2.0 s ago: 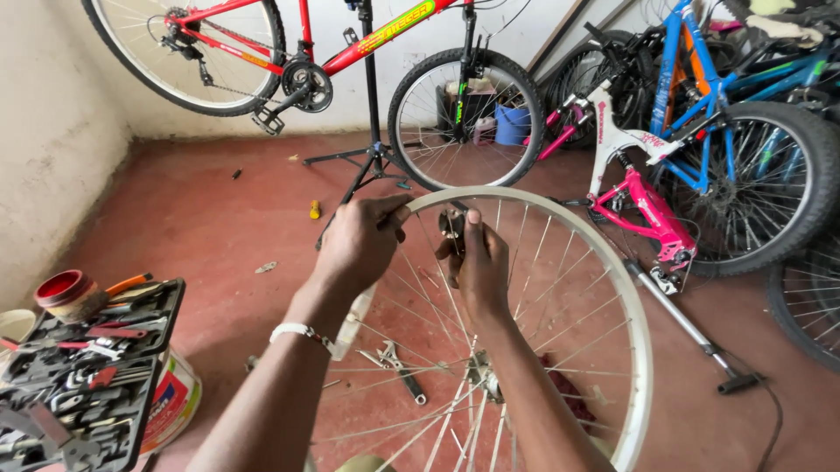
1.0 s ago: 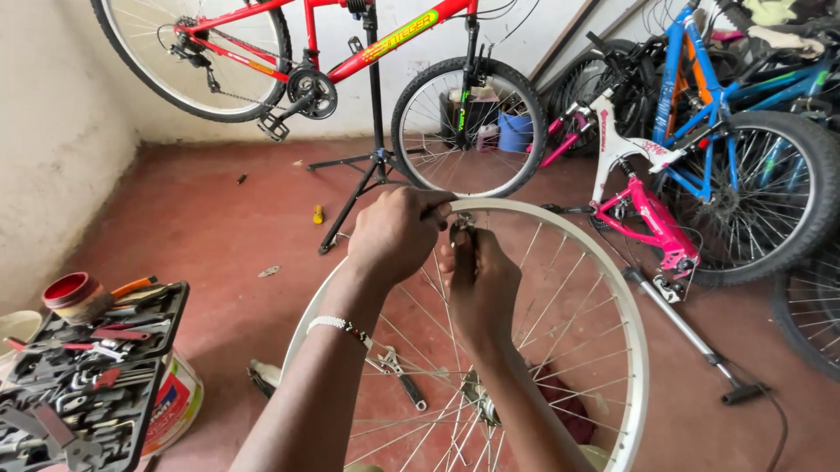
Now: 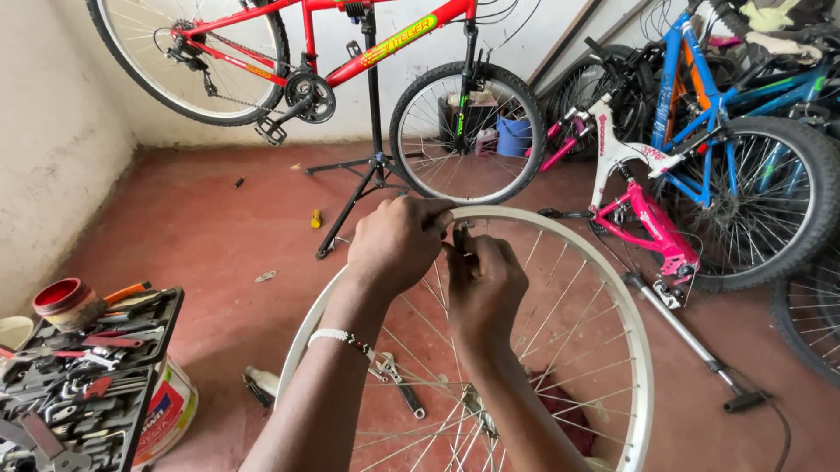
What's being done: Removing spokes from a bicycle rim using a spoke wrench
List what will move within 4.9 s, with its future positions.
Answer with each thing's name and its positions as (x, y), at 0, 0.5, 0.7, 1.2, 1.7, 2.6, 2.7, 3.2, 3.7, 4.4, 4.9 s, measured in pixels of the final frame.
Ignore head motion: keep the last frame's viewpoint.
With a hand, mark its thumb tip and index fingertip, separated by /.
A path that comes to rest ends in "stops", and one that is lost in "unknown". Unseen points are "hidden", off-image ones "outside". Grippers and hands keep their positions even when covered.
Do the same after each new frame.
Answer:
small black and silver spoke wrench: (462, 235) (458, 233) (459, 235) (457, 238) (459, 242) (457, 243) (456, 242) (444, 238) stops
left hand: (445, 219)/(450, 208) (440, 219)/(439, 205) (442, 218)/(437, 208) (434, 218)/(444, 206) (436, 218)/(444, 208) (435, 217)/(450, 204) (432, 219)/(450, 205) (429, 221)/(442, 206) (428, 220)/(441, 204) (426, 220)/(439, 207) (417, 216)/(421, 201)
right hand: (452, 246)/(463, 251) (471, 227)/(462, 225) (426, 245)/(470, 225) (467, 229)/(469, 239) (436, 236)/(440, 266) (468, 235)/(452, 254) (471, 236)/(449, 256) (461, 238)/(457, 242) (463, 235)/(450, 244) (436, 247)/(459, 243) (463, 233)/(447, 262)

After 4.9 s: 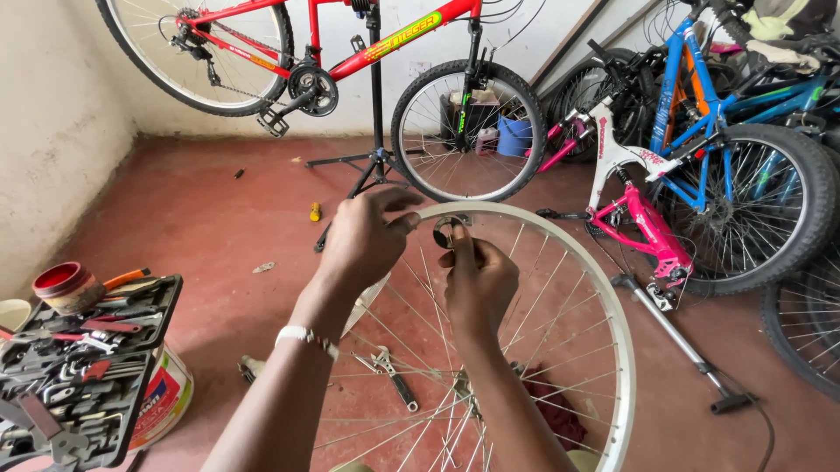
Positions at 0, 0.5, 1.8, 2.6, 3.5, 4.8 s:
small black and silver spoke wrench: (448, 232) (503, 228) (503, 236) (500, 244) (474, 238) (473, 233)
left hand: (417, 211)/(421, 196) (473, 207)/(474, 189) (452, 217)/(469, 202) stops
right hand: (461, 228)/(444, 256) (510, 231)/(498, 246) (501, 225)/(488, 259) (506, 240)/(479, 259) (465, 247)/(468, 256) (456, 238)/(475, 239)

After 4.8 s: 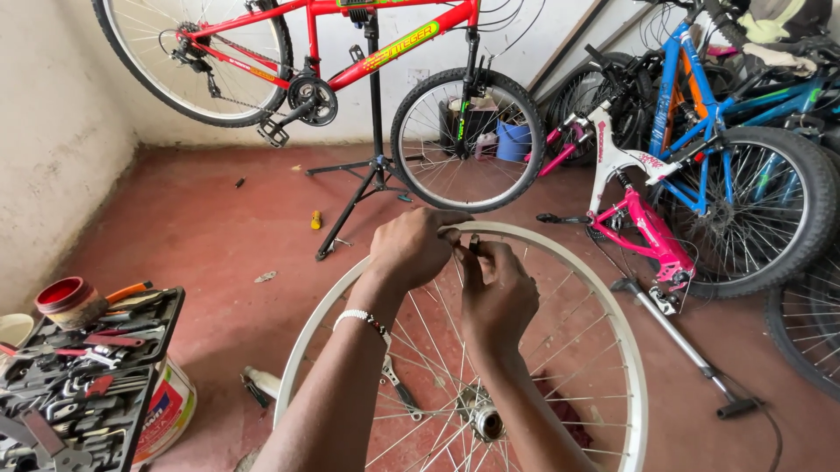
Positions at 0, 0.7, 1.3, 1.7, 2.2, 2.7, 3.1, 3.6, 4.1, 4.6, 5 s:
left hand: (453, 232)/(468, 218) (478, 215)/(475, 215) stops
right hand: (457, 250)/(476, 251) (494, 254)/(494, 254) (482, 259)/(505, 241) (489, 264)/(519, 252) (486, 248)/(467, 260) (495, 258)/(481, 264) (479, 247)/(463, 261) (482, 252)/(472, 254) (485, 240)/(480, 241) (480, 249)/(470, 254) (495, 232)/(473, 248)

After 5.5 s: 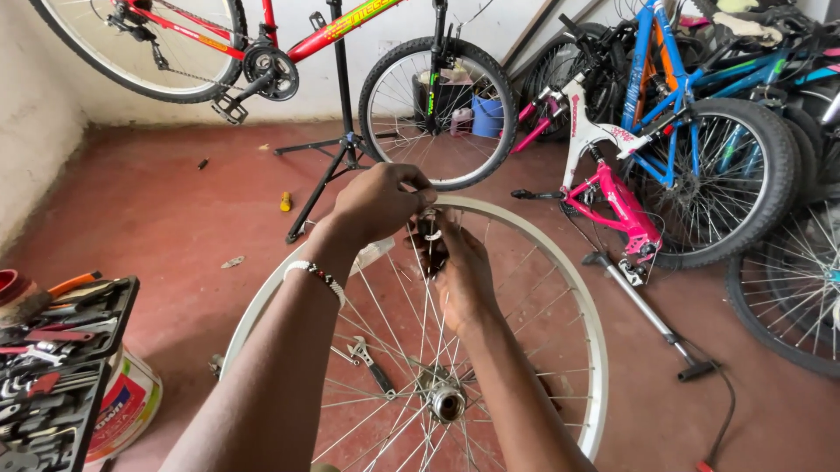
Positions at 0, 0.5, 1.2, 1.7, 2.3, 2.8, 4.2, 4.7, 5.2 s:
small black and silver spoke wrench: (427, 227) (434, 225) (439, 237) (475, 257) (464, 227) (458, 226) stops
left hand: (431, 195)/(429, 193) (436, 194)/(431, 194) (431, 190)/(439, 183) (437, 186)/(442, 180) (461, 189)/(473, 193) (452, 194)/(462, 196) stops
right hand: (436, 204)/(421, 224) (475, 202)/(429, 220) (446, 223)/(442, 231) (485, 254)/(478, 255) (471, 223)/(469, 221) (450, 233)/(462, 224) (464, 231)/(483, 220) (438, 239)/(462, 236) (459, 239)/(463, 234)

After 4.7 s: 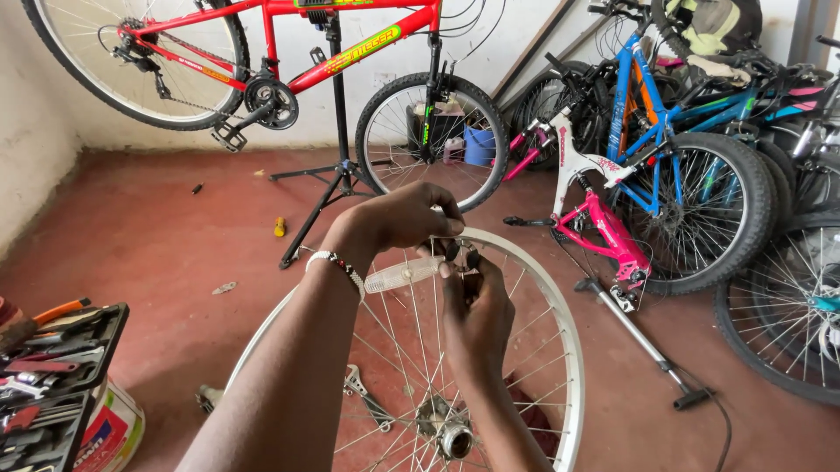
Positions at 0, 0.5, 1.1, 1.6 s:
right hand: (443, 270)/(465, 267) (463, 270)/(466, 265) (467, 274)/(485, 261) (467, 268)/(460, 272)

